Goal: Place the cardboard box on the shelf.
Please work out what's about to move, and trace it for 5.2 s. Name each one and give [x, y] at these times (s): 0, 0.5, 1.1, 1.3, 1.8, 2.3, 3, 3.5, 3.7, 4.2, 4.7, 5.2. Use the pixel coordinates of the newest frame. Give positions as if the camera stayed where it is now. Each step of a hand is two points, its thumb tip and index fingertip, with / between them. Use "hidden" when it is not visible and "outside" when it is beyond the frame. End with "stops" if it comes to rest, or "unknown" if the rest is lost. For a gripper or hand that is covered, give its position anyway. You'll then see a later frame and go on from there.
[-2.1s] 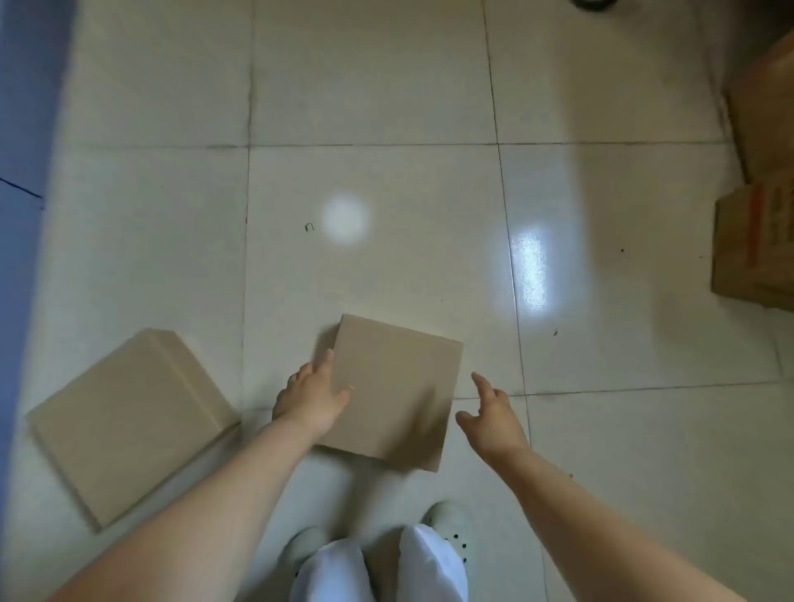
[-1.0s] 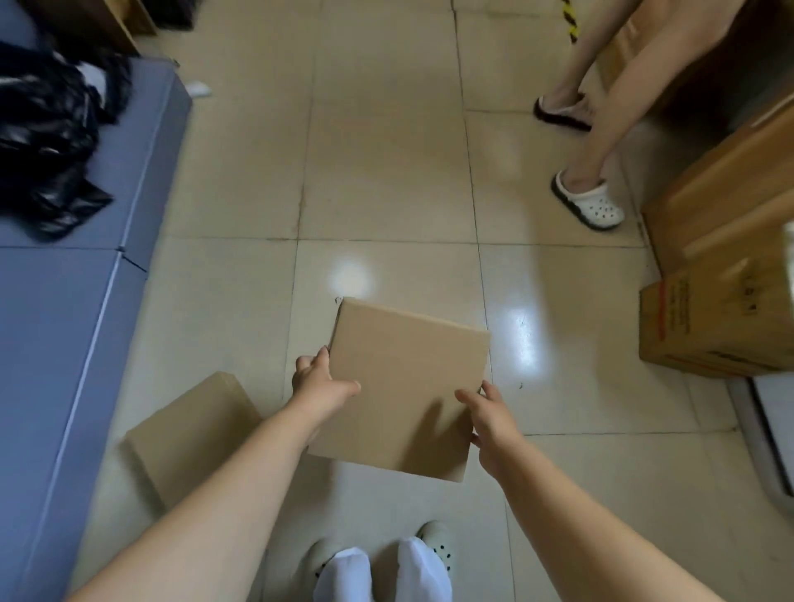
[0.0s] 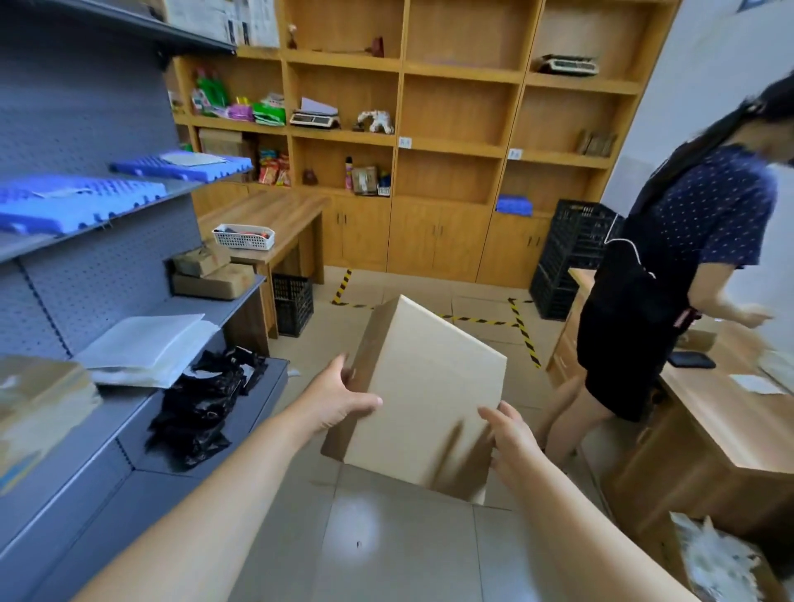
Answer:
cardboard box labeled 菏泽: [418, 398] [424, 370] [435, 377] [433, 376] [435, 350] [432, 340] [432, 346] [429, 370] [417, 373] [370, 309] [370, 300] [423, 257]
left hand: [383, 401]/[348, 348] [421, 401]/[373, 328] [422, 397]/[434, 343] [425, 397]/[441, 341] [363, 364]/[316, 321] [359, 363]/[348, 348] [353, 327]/[300, 240] [343, 381]/[344, 305] [335, 385]/[330, 303] [305, 337]/[289, 305] [318, 325]/[307, 303] [393, 286]/[370, 251]
right hand: [478, 414]/[476, 404] [417, 386]/[426, 364] [423, 384]/[474, 353] [424, 379]/[483, 352] [492, 366]/[494, 336] [512, 361]/[494, 333] [492, 327]/[503, 300] [492, 305]/[500, 263] [488, 279]/[527, 230] [421, 358]/[475, 293] [404, 354]/[453, 299] [446, 302]/[472, 263]

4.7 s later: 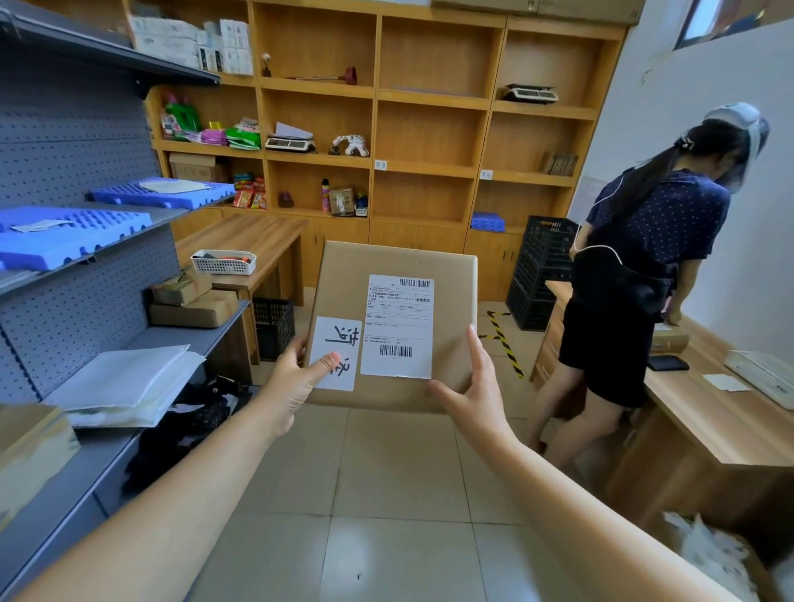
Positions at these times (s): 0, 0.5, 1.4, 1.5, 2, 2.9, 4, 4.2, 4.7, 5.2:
cardboard box labeled 菏泽: [391, 326] [425, 284] [391, 219] [390, 216] [401, 209] [392, 186] [399, 168] [400, 162] [394, 147] [392, 148]
left hand: [338, 354]/[323, 332] [400, 309]/[373, 275] [372, 241]/[359, 209] [371, 237]/[359, 206] [387, 224]/[378, 200] [382, 196]/[374, 181] [393, 175]/[386, 164] [393, 169]/[387, 158] [387, 156]/[383, 145] [385, 152]/[384, 145]
right hand: [428, 379]/[472, 322] [452, 322]/[474, 284] [404, 239]/[417, 216] [401, 234]/[414, 213] [411, 221]/[423, 205] [399, 193]/[406, 182] [407, 176]/[411, 166] [405, 171]/[411, 162] [397, 158]/[404, 147] [397, 154]/[402, 146]

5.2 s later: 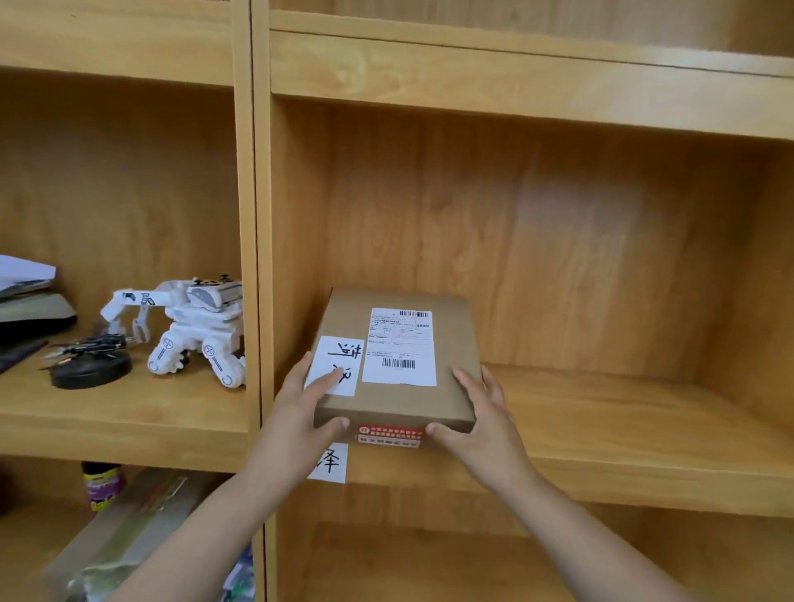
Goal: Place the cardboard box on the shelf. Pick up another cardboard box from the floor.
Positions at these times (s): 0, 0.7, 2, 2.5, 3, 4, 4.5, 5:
cardboard box labeled 菏泽: [393, 362] [386, 375] [386, 378] [386, 378] [386, 378] hidden hidden hidden
left hand: [343, 416]/[340, 365] [337, 391]/[344, 363] [394, 539]/[403, 458] outside unknown
right hand: [426, 428]/[453, 365] [417, 397]/[433, 361] [483, 535]/[491, 449] outside unknown

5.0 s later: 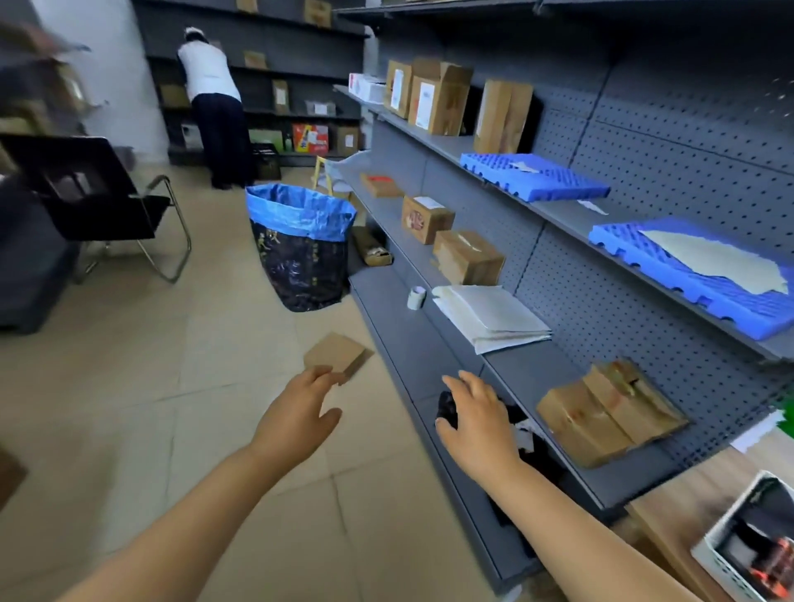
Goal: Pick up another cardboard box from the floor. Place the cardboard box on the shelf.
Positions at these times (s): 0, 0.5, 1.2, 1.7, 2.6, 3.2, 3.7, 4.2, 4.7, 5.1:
cardboard box labeled 枣庄: [336, 356] [336, 356] [336, 356] [336, 356] [336, 356] [336, 356] [331, 359] [328, 327] [328, 255] [320, 195]
left hand: [337, 404]/[342, 368] [266, 290]/[270, 269] [294, 235]/[295, 223] [303, 221]/[303, 214] [311, 268]/[314, 265] [313, 331]/[315, 328] [316, 342]/[315, 340] [311, 311]/[309, 306] [310, 239]/[304, 235] [303, 177]/[295, 178]
right hand: [439, 417]/[445, 374] [348, 299]/[354, 276] [353, 243]/[356, 232] [351, 231]/[354, 225] [346, 279]/[353, 279] [344, 339]/[349, 336] [337, 351]/[351, 357] [341, 321]/[348, 323] [339, 245]/[342, 243] [337, 187]/[345, 185]

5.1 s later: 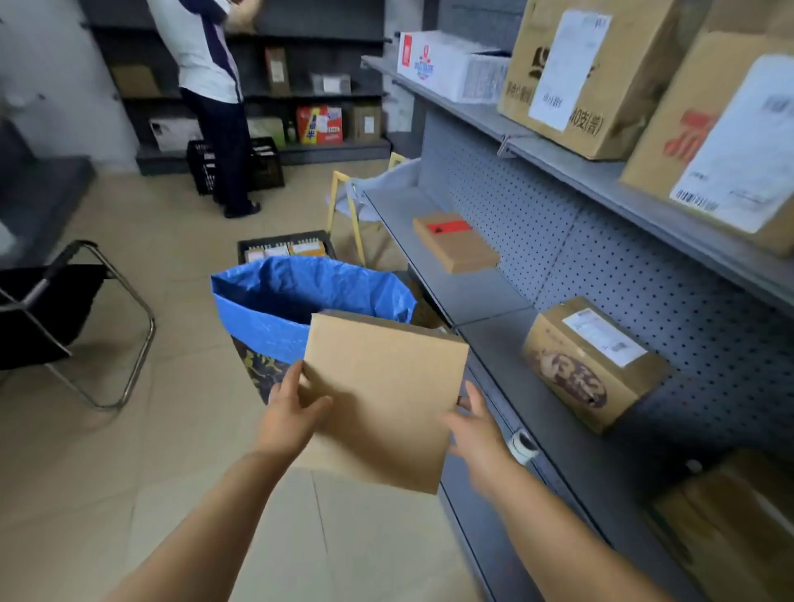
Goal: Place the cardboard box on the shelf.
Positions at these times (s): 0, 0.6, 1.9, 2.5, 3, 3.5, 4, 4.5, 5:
cardboard box labeled 枣庄: [378, 401] [384, 340] [379, 219] [420, 226] [507, 257] [632, 277] [732, 322] hidden hidden
left hand: [333, 401]/[309, 368] [281, 291]/[273, 300] [245, 222]/[211, 187] [311, 274]/[201, 141] [397, 259]/[348, 146] [525, 282]/[536, 218] [586, 292]/[623, 206] outside unknown
right hand: [437, 413]/[454, 383] [497, 307]/[489, 314] [513, 287]/[496, 296] [582, 233]/[593, 223] [736, 176]/[737, 131] outside outside unknown

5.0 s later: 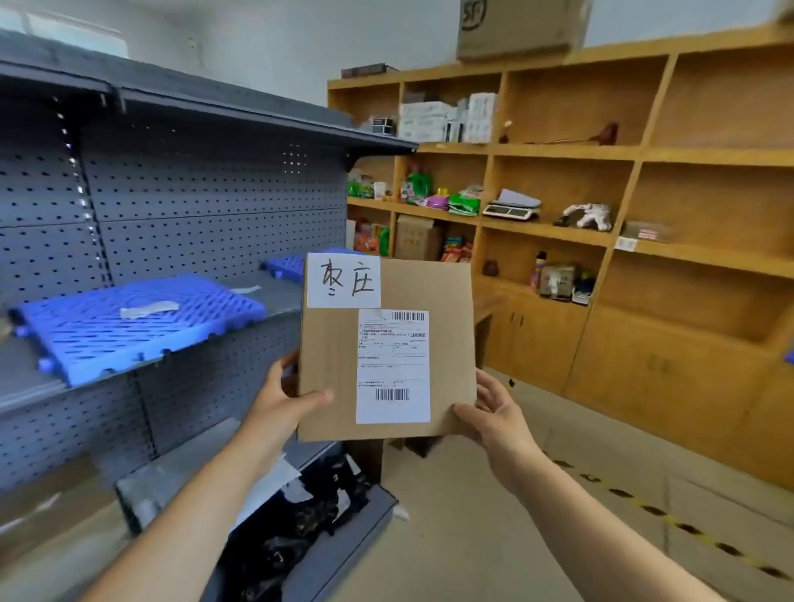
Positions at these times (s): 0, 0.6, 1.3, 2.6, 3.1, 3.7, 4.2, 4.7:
cardboard box labeled 枣庄: [388, 348] [613, 354] [635, 314] [771, 313] outside outside outside outside
left hand: [335, 391]/[300, 352] [560, 381]/[537, 340] [590, 332]/[586, 295] [731, 321]/[730, 303] [768, 313]/[773, 298] outside outside outside
right hand: [455, 406]/[466, 369] [675, 418]/[694, 386] [672, 362]/[704, 346] outside outside outside outside outside

